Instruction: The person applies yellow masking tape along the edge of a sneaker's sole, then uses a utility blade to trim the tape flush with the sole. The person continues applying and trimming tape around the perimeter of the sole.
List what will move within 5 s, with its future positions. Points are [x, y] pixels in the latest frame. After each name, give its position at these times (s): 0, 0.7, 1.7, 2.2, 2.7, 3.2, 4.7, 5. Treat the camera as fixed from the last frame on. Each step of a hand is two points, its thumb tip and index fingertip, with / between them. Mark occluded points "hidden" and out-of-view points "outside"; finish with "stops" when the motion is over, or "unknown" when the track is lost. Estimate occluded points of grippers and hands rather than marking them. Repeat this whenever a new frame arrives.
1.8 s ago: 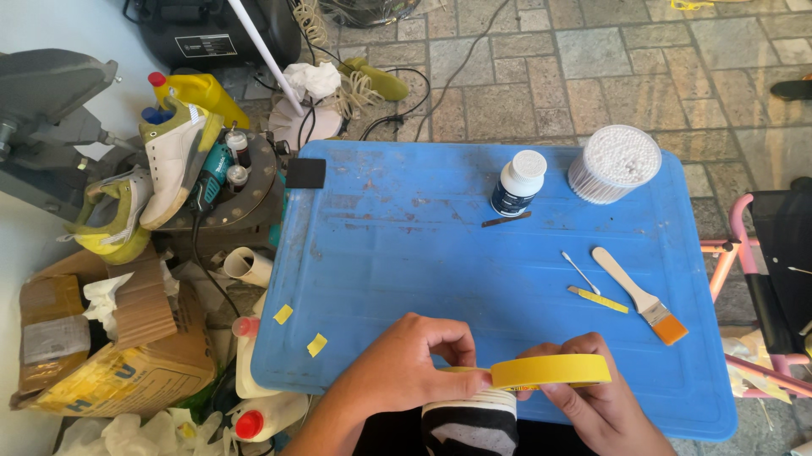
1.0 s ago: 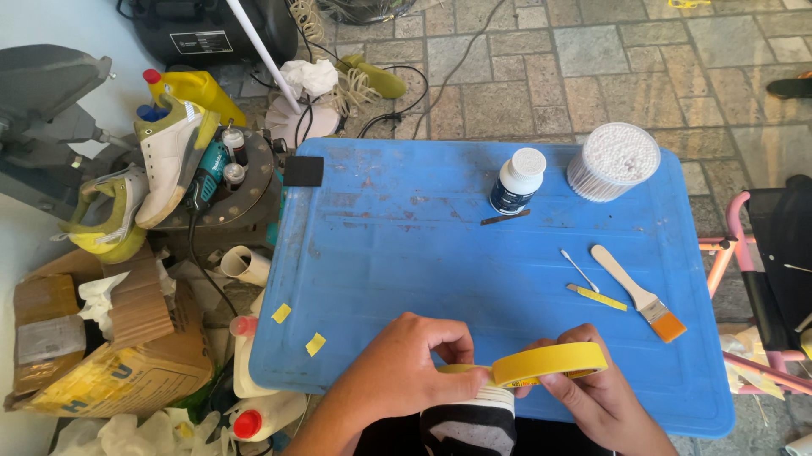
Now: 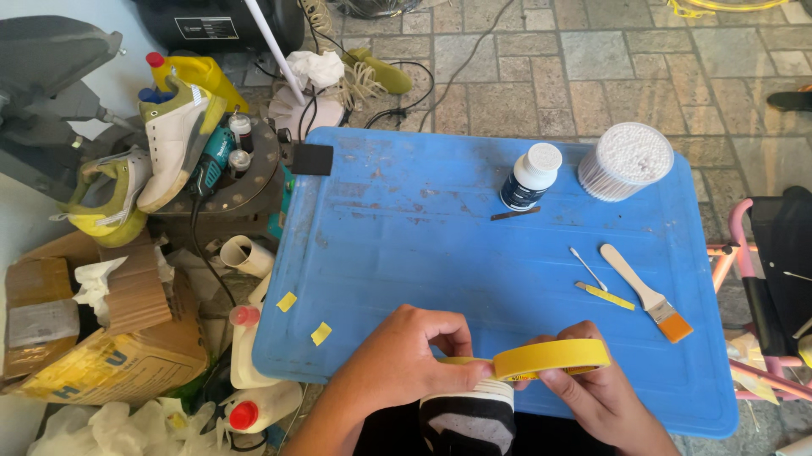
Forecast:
yellow masking tape roll: [551, 358] [539, 360] [535, 360] [534, 360] [535, 361] [537, 361] stops
left hand: [486, 377]/[464, 364] [474, 375]/[467, 363] [470, 374]/[458, 371] [471, 378]/[457, 366] [470, 379]/[455, 369] [470, 375]/[455, 370] [481, 372]/[467, 363] [480, 371]/[464, 363]
right hand: [546, 370]/[550, 359] [537, 376]/[538, 363] [535, 375]/[533, 364] [534, 377]/[530, 365] [538, 378]/[535, 365] [544, 379]/[542, 365] [539, 379]/[553, 364] [543, 381]/[540, 363]

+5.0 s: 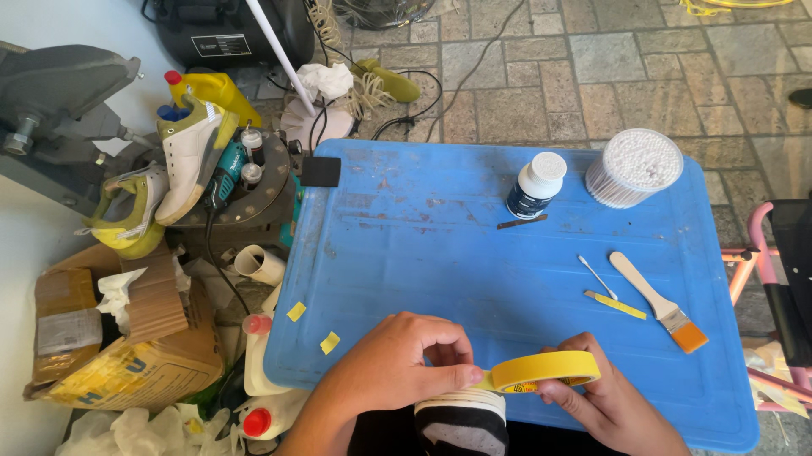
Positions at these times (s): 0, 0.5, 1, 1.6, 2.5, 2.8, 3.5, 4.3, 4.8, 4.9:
left hand: [479, 377]/[464, 369] [482, 380]/[464, 373] [483, 383]/[462, 374] [482, 382]/[461, 376] [482, 393]/[458, 375] [483, 383]/[457, 377] [480, 390]/[453, 375] stops

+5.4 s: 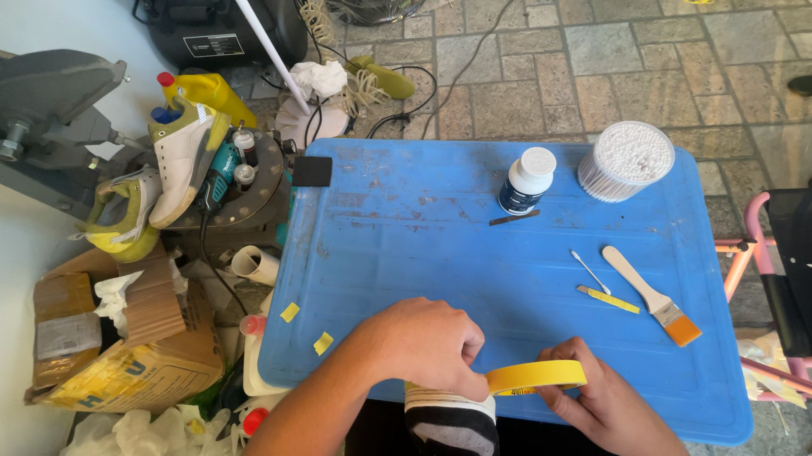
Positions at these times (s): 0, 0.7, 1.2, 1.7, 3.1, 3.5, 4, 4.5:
yellow masking tape roll: [537, 376] [538, 378] [536, 380] [534, 381] [560, 300] [513, 219] [448, 279] [422, 285]
black sneaker with white sole and star: [450, 421] [450, 421] [448, 423] [447, 424] [485, 394] [529, 325] [489, 332] [475, 337]
left hand: [472, 396]/[448, 376] [473, 393]/[449, 375] [474, 392]/[458, 378] [474, 398]/[455, 382] [499, 404]/[473, 304] [506, 338]/[458, 268] [450, 360]/[410, 314] [431, 366]/[377, 317]
right hand: [541, 393]/[546, 376] [542, 394]/[546, 376] [541, 395]/[552, 380] [542, 395]/[552, 378] [585, 349]/[573, 290] [602, 268]/[583, 223] [555, 306]/[547, 276] [442, 286]/[447, 265]

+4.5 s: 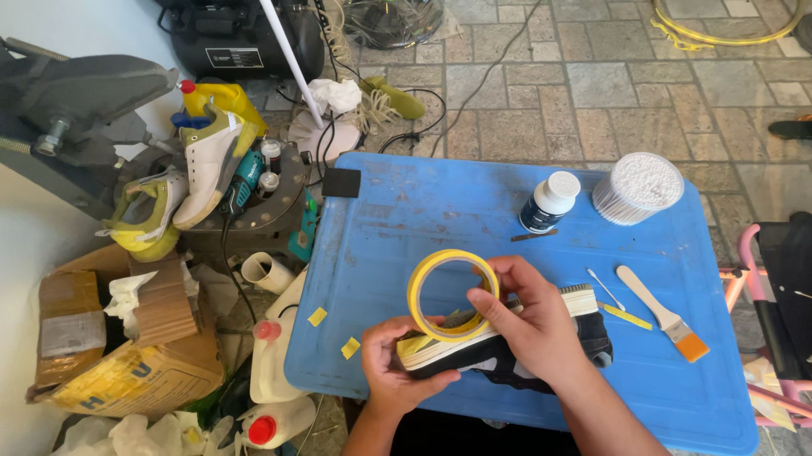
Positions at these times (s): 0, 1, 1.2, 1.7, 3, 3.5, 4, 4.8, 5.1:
yellow masking tape roll: [453, 295] [487, 327] [491, 342] [505, 341] [408, 363] [454, 311] [458, 307] stops
black sneaker with white sole and star: [501, 348] [522, 347] [535, 339] [543, 337] [464, 303] [483, 267] stops
left hand: [456, 375]/[404, 325] [478, 373]/[440, 322] [483, 379]/[448, 327] [441, 363]/[453, 344] [437, 383]/[397, 352] [470, 351]/[430, 315] [433, 359]/[425, 338] [432, 358]/[422, 343] [431, 358]/[420, 344]
right hand: [474, 296]/[476, 276] [507, 304]/[501, 287] [501, 311]/[498, 297] [502, 311]/[511, 298] [397, 333]/[392, 307] [439, 284]/[443, 267] [441, 275]/[444, 259] stops

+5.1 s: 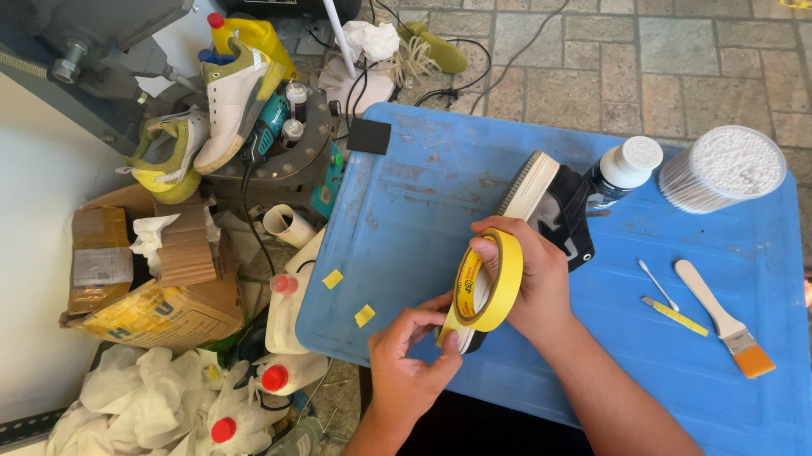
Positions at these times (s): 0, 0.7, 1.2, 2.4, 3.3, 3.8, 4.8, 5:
right hand: [474, 243]/[480, 228] [473, 243]/[476, 228] [473, 243]/[477, 228] [476, 241]/[479, 226] [473, 249]/[467, 231] [473, 249]/[471, 230] [474, 256]/[468, 242] [473, 258]/[466, 242]

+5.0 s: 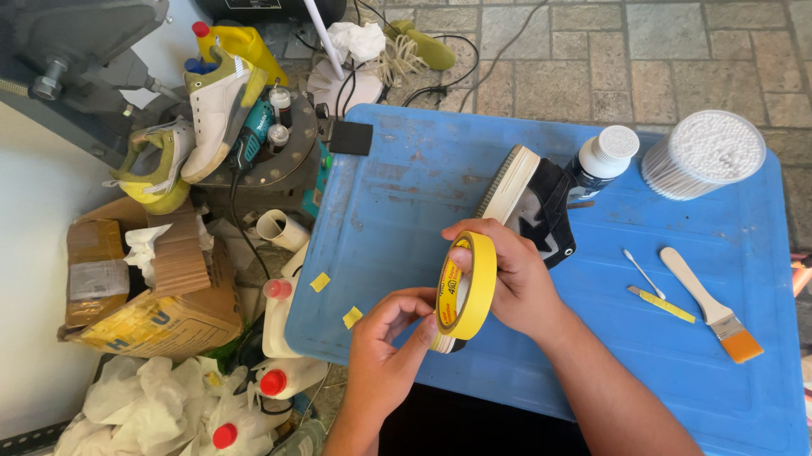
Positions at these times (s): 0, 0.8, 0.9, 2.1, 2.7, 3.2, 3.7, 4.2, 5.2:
yellow masking tape roll: [466, 285] [470, 276] [470, 275] [468, 274] [472, 276] [470, 274] [465, 275] [466, 271] [454, 266]
left hand: [437, 317]/[432, 315] [441, 317]/[433, 311] [441, 318]/[433, 312] [447, 317]/[434, 309] [443, 315]/[435, 309] [445, 320]/[432, 308] [447, 321]/[434, 304] [448, 309]/[438, 276] [437, 312]/[462, 290]
right hand: [455, 255]/[448, 238] [461, 242]/[455, 224] [461, 241]/[456, 223] [458, 246]/[456, 222] [460, 246]/[457, 223] [461, 243]/[457, 223] [454, 245]/[454, 221] [456, 250]/[464, 203] [476, 253]/[485, 209]

